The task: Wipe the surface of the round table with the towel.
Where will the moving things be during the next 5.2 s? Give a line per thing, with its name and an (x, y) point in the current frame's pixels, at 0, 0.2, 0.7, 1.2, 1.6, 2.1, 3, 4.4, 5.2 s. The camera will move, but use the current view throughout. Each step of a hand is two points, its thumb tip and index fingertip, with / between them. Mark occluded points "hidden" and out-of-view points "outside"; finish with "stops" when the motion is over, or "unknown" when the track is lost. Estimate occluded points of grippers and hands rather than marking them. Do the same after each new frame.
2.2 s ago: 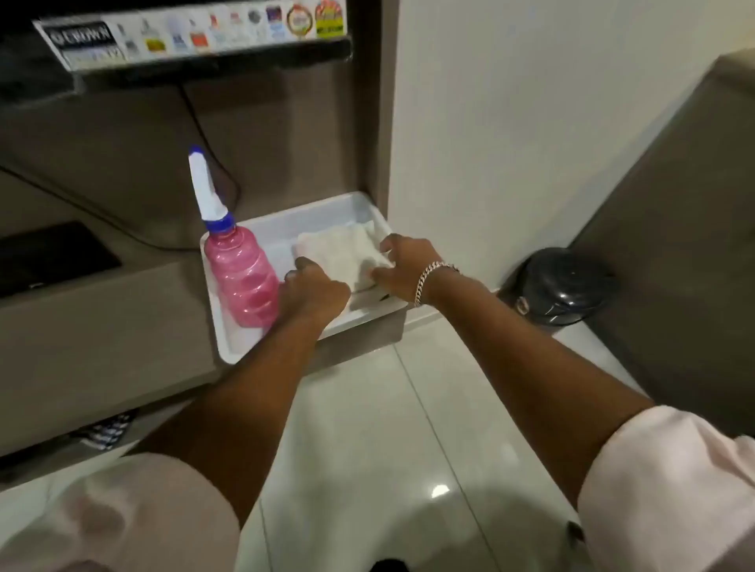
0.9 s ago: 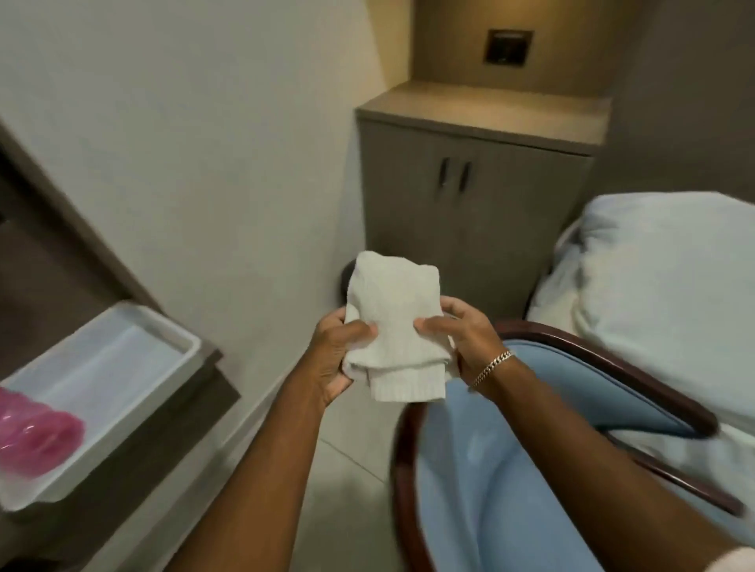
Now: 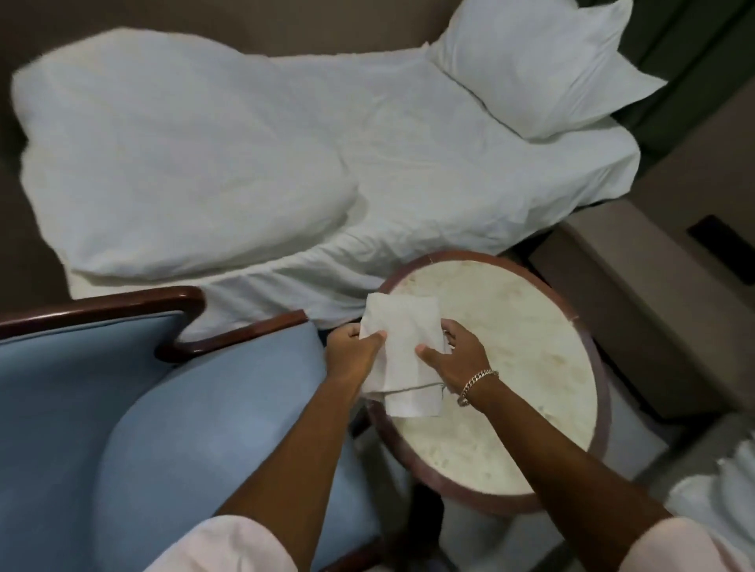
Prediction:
white folded towel: (403, 351) (443, 331) (493, 293) (455, 283) (455, 284) (475, 299) (483, 328) (447, 394) (417, 396)
left hand: (383, 333)/(380, 337) (422, 326)/(412, 316) (428, 336)/(408, 315) (429, 320)/(405, 299) (429, 321)/(405, 299) (429, 321)/(405, 298) (431, 321)/(407, 298) (474, 398)/(462, 370) (441, 402)/(429, 370)
right hand: (415, 346)/(430, 326) (456, 329)/(463, 313) (466, 286)/(479, 267) (436, 297)/(437, 266) (435, 291)/(443, 273) (457, 306)/(460, 279) (478, 343)/(476, 315) (502, 410)/(505, 391) (480, 395)/(489, 371)

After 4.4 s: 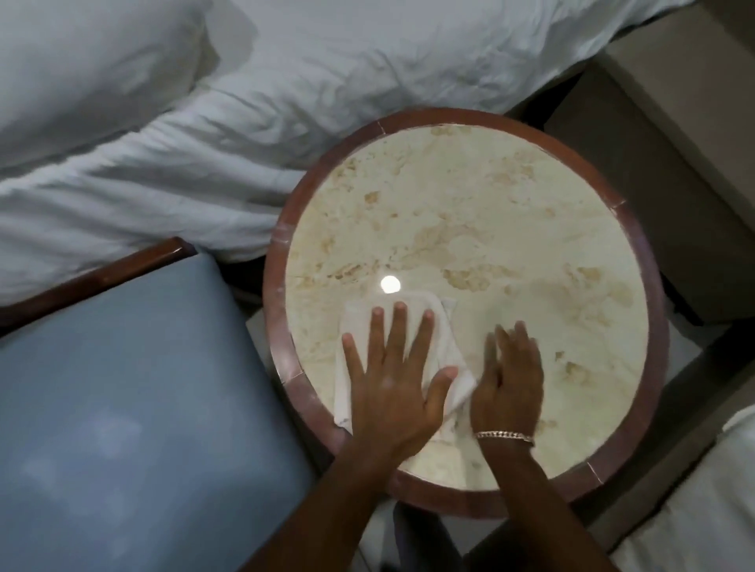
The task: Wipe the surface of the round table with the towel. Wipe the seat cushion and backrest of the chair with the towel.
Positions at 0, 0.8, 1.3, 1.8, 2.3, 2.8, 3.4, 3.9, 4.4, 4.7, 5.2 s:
white folded towel: (399, 360) (358, 360) (332, 327) (307, 275) (342, 369) (411, 452) (443, 464) (122, 452) (121, 416) (92, 521) outside
left hand: (445, 366)/(426, 316) (398, 363)/(377, 317) (368, 319)/(342, 282) (334, 267)/(311, 237) (372, 354)/(344, 325) (343, 427)/(335, 395) (231, 514)/(191, 460) outside outside outside outside
right hand: (495, 365)/(501, 335) (461, 345)/(477, 305) (459, 341)/(476, 299) (459, 340)/(479, 297) (458, 340)/(480, 297) (390, 438)/(393, 369) (456, 523)/(427, 451) (107, 487)/(76, 429) (101, 457)/(75, 411) (108, 570)/(60, 554) outside

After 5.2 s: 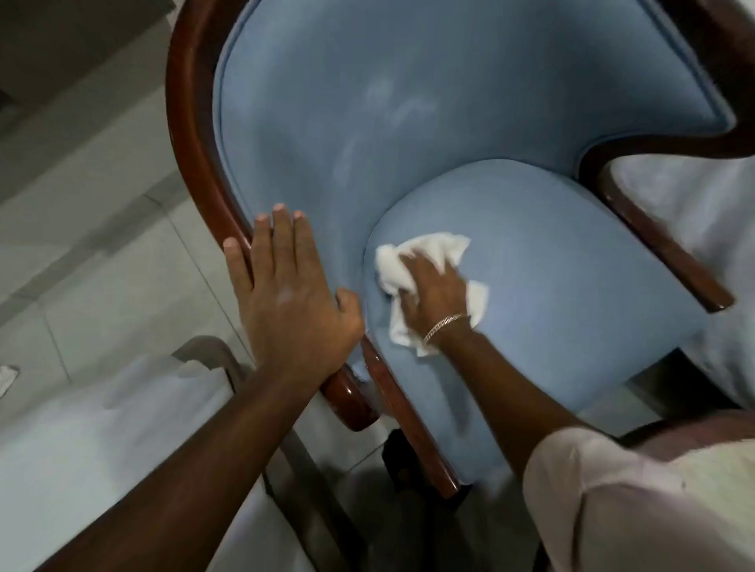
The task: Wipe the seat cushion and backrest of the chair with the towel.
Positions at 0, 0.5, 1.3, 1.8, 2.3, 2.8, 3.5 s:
white folded towel: (425, 289) (362, 289) (348, 203) (387, 151) (412, 144) (451, 99) (397, 139)
left hand: (335, 287)/(291, 219) (268, 139)/(234, 52) (283, 125)/(246, 47) outside (327, 3)/outside outside outside
right hand: (404, 292)/(404, 258) (353, 273)/(361, 254) (334, 194)/(364, 169) (366, 142)/(409, 128) (403, 126)/(444, 125) (452, 72)/(496, 79) (413, 107)/(444, 113)

